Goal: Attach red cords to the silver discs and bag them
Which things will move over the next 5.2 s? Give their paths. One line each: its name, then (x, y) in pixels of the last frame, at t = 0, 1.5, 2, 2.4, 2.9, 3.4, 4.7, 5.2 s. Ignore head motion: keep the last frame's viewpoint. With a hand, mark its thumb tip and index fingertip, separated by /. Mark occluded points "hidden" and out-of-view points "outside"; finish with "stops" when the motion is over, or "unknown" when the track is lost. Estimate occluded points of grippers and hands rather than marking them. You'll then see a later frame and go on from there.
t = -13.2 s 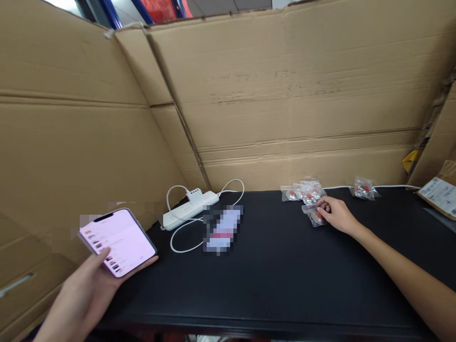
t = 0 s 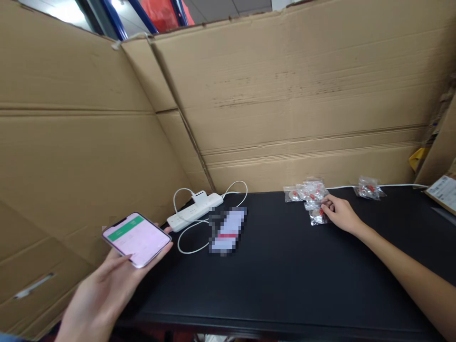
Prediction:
smartphone with pinkish screen: hidden (132, 240) (126, 244) (126, 242) (130, 242) (131, 243) (124, 244) (131, 239)

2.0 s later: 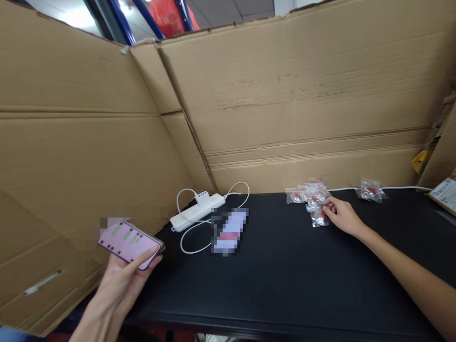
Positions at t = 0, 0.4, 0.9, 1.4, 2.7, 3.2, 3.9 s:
left hand: (164, 252)/(147, 239) (160, 251)/(144, 232) (154, 244)/(146, 232) (165, 251)/(148, 239) (160, 248)/(142, 238) (139, 242)/(144, 229) (132, 242)/(144, 226)

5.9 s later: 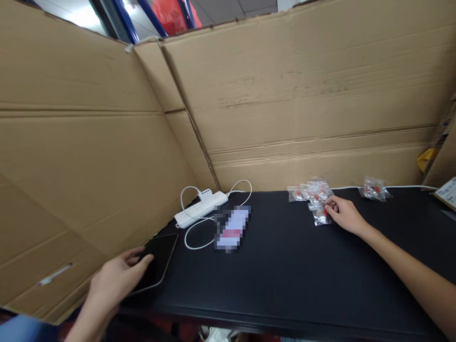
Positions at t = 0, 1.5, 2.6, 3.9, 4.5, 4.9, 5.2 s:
small bag holding a disc and red cord: (322, 216) hidden (390, 196) stops
small clear plastic bag: hidden (303, 199) (319, 207) (305, 197) (307, 198) (305, 191) (305, 192)
silver disc with red cord: hidden (303, 199) (317, 208) (298, 196) (304, 198) stops

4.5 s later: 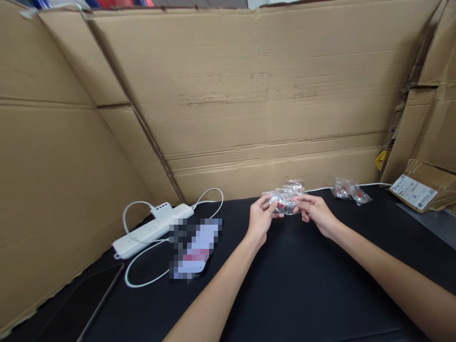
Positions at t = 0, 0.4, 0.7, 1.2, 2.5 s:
small clear plastic bag: (284, 204) (283, 197) (282, 199) (286, 196) (259, 214)
silver disc with red cord: (281, 205) (280, 199) (281, 203) (288, 202) (294, 210)
left hand: (281, 199)/(278, 196) (277, 194)/(273, 194) (277, 193)/(275, 193) (282, 197)/(281, 187) (296, 219)/(296, 198)

